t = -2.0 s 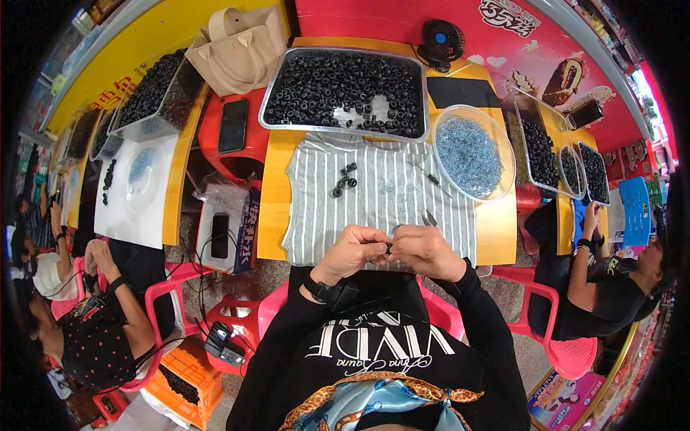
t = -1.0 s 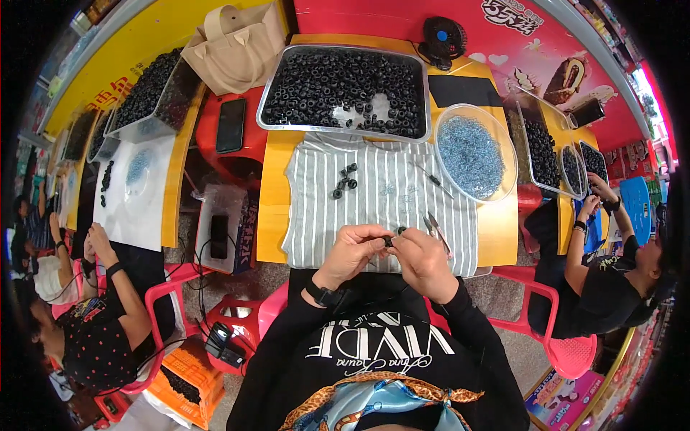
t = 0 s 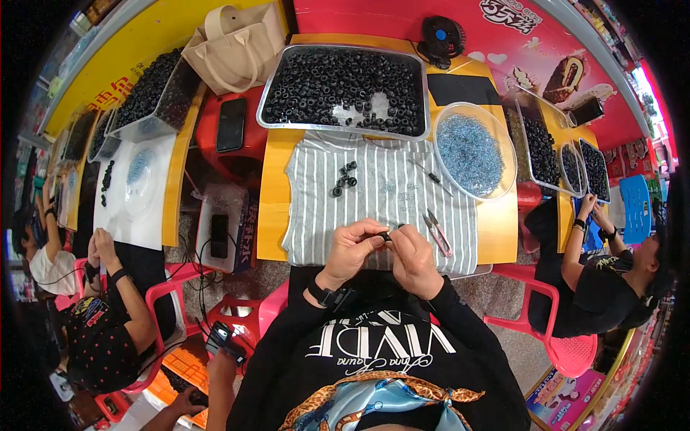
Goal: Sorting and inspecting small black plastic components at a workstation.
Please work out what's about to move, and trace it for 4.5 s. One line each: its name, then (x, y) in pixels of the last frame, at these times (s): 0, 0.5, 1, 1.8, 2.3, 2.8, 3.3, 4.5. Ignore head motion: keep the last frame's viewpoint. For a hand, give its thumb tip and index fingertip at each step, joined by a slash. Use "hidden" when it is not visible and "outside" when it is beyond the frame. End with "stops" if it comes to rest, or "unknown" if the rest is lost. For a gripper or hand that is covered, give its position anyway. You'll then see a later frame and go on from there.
small black plastic ring: (385, 236) (384, 233) hidden hidden hidden hidden hidden (400, 243)
left hand: (381, 239)/(387, 232) (376, 234)/(383, 224) (377, 243)/(386, 211) (421, 279)/(426, 258) (411, 279)/(417, 261) (412, 272)/(415, 258) (413, 258)/(415, 250) (395, 251)/(396, 237)
right hand: (394, 247)/(391, 240) (393, 240)/(397, 231) (388, 243)/(383, 235) (391, 249)/(391, 239) (386, 244)/(386, 234) (377, 241)/(376, 232) (375, 243)/(373, 235) (410, 239)/(407, 238)

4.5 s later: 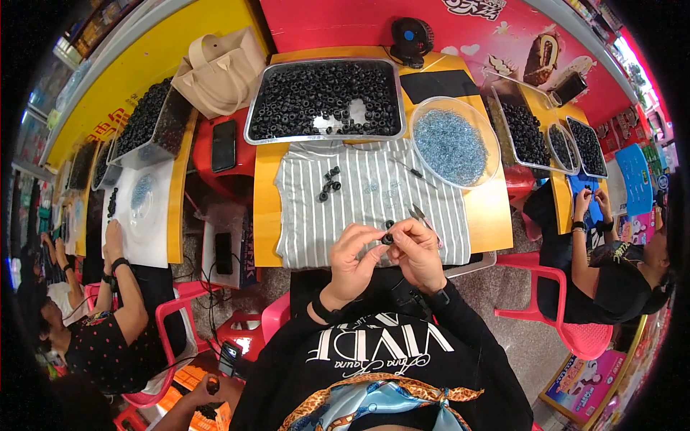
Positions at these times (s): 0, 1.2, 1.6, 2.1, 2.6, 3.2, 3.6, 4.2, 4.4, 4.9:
small black plastic ring: (387, 239) (366, 229) (365, 229) (366, 229) (365, 231) (366, 236) (366, 237) (371, 243) stops
thin metal pick with black grip: (415, 172) (415, 172) (407, 203) (393, 249) (393, 252) (394, 253) (392, 254) (383, 249) stops
left hand: (383, 247)/(383, 233) (359, 231)/(370, 221) (356, 230)/(368, 222) (357, 230)/(367, 221) (357, 234)/(367, 223) (364, 241)/(370, 230) (366, 242)/(369, 231) (373, 251)/(374, 240) stops
right hand: (396, 234)/(394, 233) (422, 198)/(421, 188) (419, 193)/(417, 187) (405, 260)/(391, 243) (403, 264)/(390, 248) (408, 263)/(389, 251) (403, 264)/(389, 251) (389, 256)/(384, 254) (389, 254)/(385, 253) (398, 255)/(390, 248)

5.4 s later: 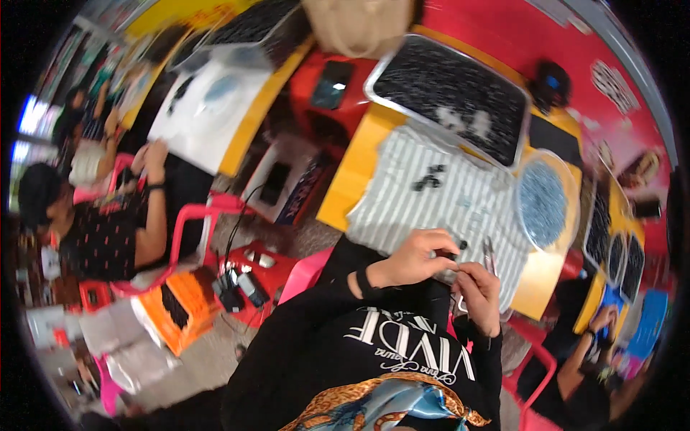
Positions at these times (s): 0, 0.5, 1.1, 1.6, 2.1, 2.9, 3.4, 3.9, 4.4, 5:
small black plastic ring: hidden hidden hidden hidden hidden (439, 249) (440, 259) hidden hidden (503, 252)
left hand: (451, 264)/(455, 253) (459, 261)/(463, 254) (460, 258)/(463, 251) (461, 268)/(466, 260) (455, 257)/(458, 250) (435, 245)/(451, 225) (438, 258)/(453, 229) (435, 265)/(452, 241) (436, 267)/(452, 246) (436, 251)/(450, 239)
right hand: (459, 275)/(454, 272) (476, 272)/(467, 258) (474, 263)/(467, 251) (478, 272)/(471, 261) (504, 263)/(502, 256) (453, 262)/(453, 248) (440, 270)/(446, 249) (438, 274)/(441, 251) (438, 276)/(441, 256) (495, 264)/(504, 250)

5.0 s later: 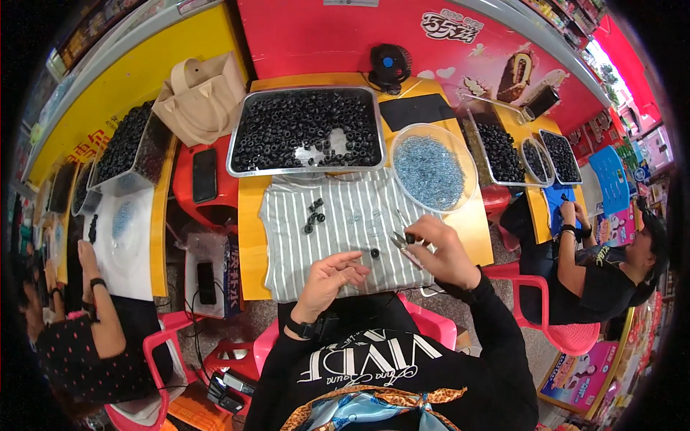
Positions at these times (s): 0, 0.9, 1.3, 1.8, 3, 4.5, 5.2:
small black plastic ring: (374, 253) (374, 253) (374, 253) (374, 253) (373, 252) (359, 267) (362, 279)
left hand: (353, 272)/(361, 254) (336, 252)/(331, 231) (344, 264)/(343, 229) (340, 264)/(340, 234) (344, 276)/(343, 265) (361, 276)/(363, 261) (361, 284)/(367, 270)
right hand: (409, 252)/(408, 236) (442, 234)/(442, 219) (403, 271)/(402, 258) (400, 279)/(401, 269) (375, 257)/(378, 252) (374, 271)/(372, 267) (367, 279)/(370, 275)

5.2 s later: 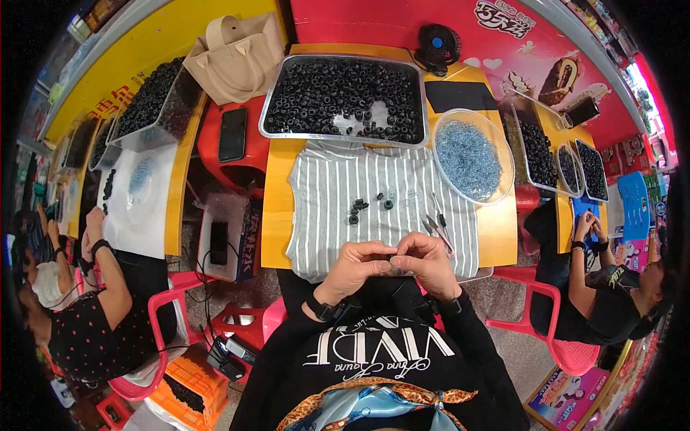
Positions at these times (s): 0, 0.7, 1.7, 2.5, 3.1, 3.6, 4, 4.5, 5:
small black plastic ring: (390, 260) (375, 244) (377, 246) (383, 247) (385, 249) (384, 253) (384, 251) (385, 254) (388, 245)
left hand: (387, 265)/(395, 251) (369, 245)/(377, 236) (370, 248)/(378, 236) (379, 252)/(384, 240) (378, 254)/(385, 242) (381, 259)/(386, 248) (380, 256)/(389, 245) (381, 262)/(393, 248) (382, 247)/(391, 238)
right hand: (395, 260)/(398, 257) (387, 212)/(389, 205) (395, 257)/(389, 250) (392, 254)/(389, 248) (390, 257)/(390, 253) (387, 262)/(392, 259) (385, 260)/(394, 257) (385, 264)/(399, 259) (390, 257)/(393, 252)

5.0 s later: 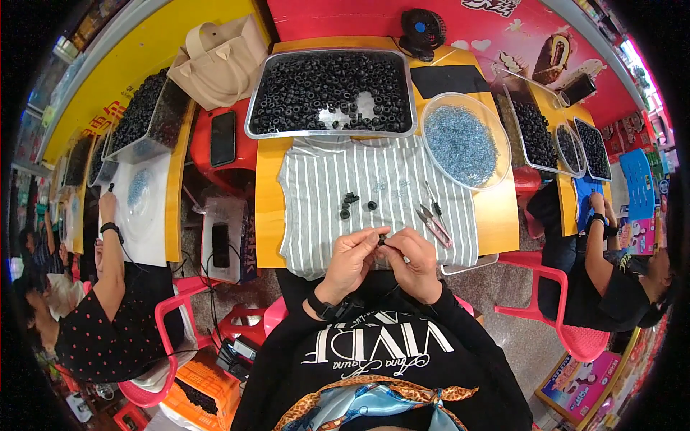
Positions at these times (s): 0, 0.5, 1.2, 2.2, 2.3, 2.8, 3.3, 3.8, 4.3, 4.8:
left hand: (377, 240)/(386, 230) (374, 241)/(382, 228) (376, 242)/(384, 229) (375, 247)/(382, 237) (375, 248)/(382, 238) (379, 250)/(391, 238) (370, 233)/(388, 234) (365, 224)/(381, 226) (361, 224)/(382, 225) (373, 234)/(386, 232)
right hand: (385, 250)/(387, 245) (389, 247)/(393, 243) (388, 249)/(391, 246) (384, 254)/(389, 250) (383, 255)/(390, 248) (380, 257)/(397, 247) (377, 256)/(392, 247) (378, 255)/(390, 248) (397, 249)/(404, 248) (391, 251)/(395, 238)

